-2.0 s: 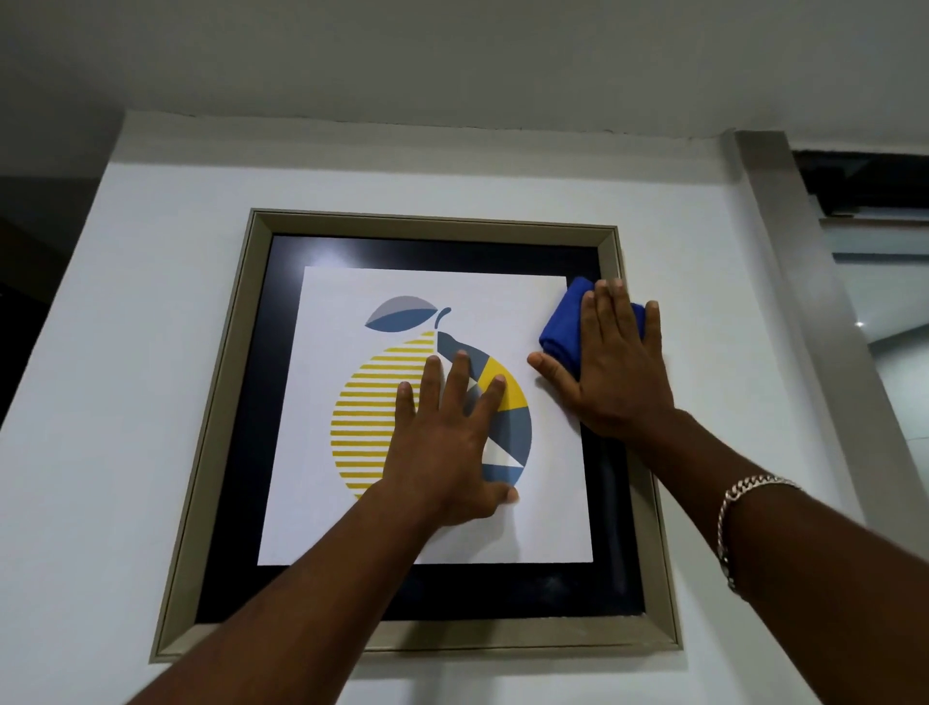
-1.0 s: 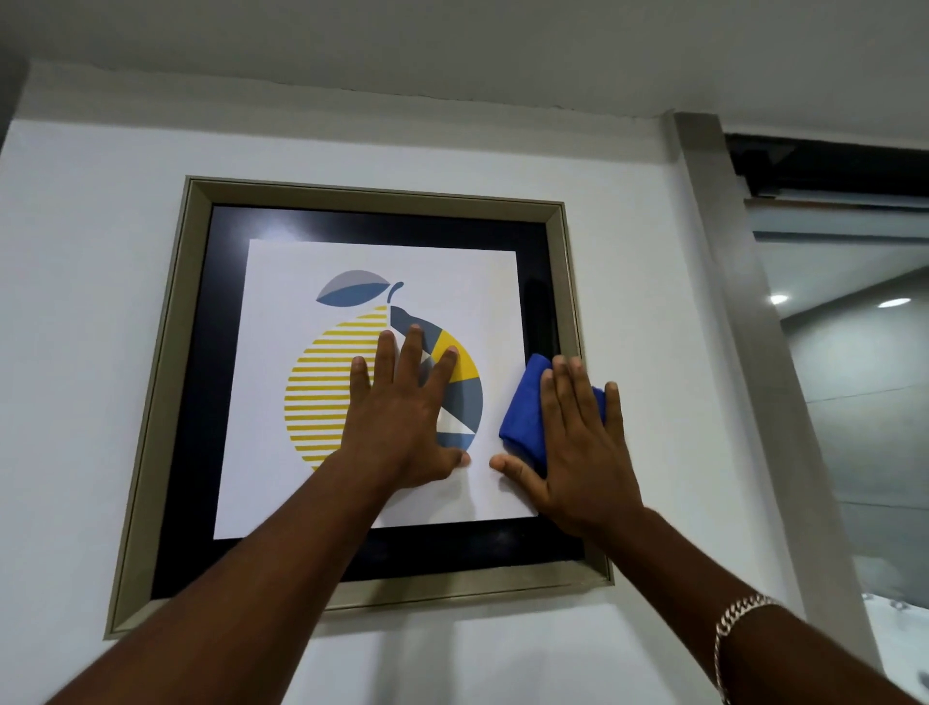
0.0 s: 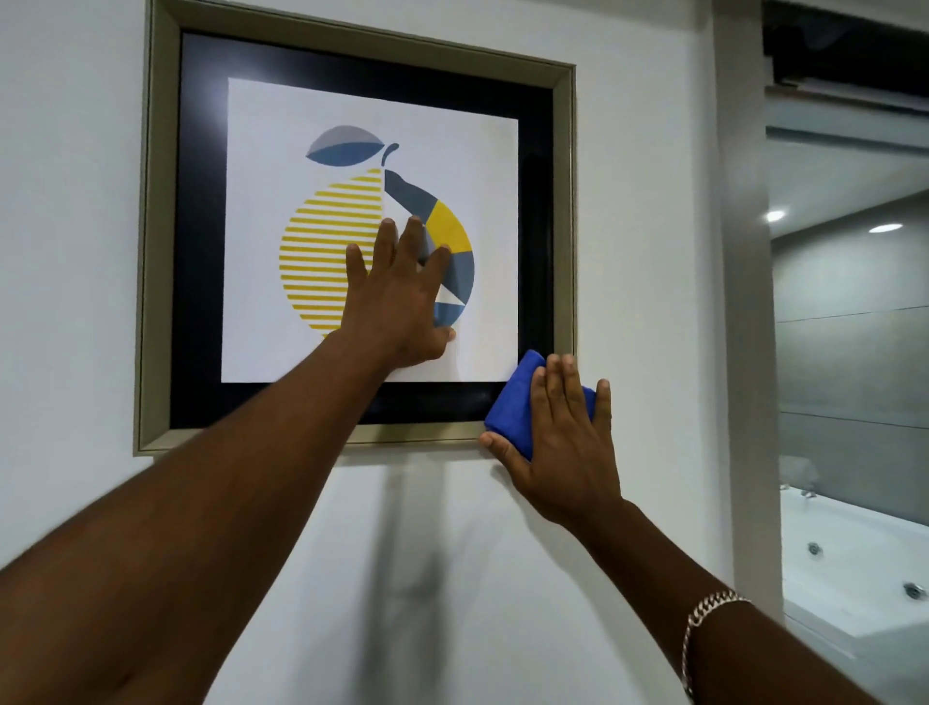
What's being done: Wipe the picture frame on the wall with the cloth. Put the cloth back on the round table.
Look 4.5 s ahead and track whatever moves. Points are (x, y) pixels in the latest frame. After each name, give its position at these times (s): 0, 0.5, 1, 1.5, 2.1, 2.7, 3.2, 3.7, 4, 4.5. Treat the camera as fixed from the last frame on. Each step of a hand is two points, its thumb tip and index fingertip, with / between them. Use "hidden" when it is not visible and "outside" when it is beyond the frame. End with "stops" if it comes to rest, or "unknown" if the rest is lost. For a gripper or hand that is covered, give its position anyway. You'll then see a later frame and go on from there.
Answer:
folded blue cloth: (530, 403) (504, 432) (456, 434) (356, 433) (395, 432) (376, 441) (510, 436) (526, 439) (574, 482) outside
left hand: (451, 333)/(441, 249) (395, 373)/(403, 297) (365, 360)/(385, 298) (348, 356)/(374, 296) (335, 361)/(361, 303) (320, 359)/(353, 307) (319, 360)/(340, 311) (512, 447)/(500, 424) (552, 488)/(547, 474) outside
right hand: (490, 434)/(543, 366) (451, 445)/(522, 395) (408, 450)/(478, 399) (293, 446)/(382, 396) (324, 450)/(418, 399) (331, 485)/(384, 405) (459, 458)/(518, 389) (529, 454)/(545, 396) (569, 506)/(608, 454) outside

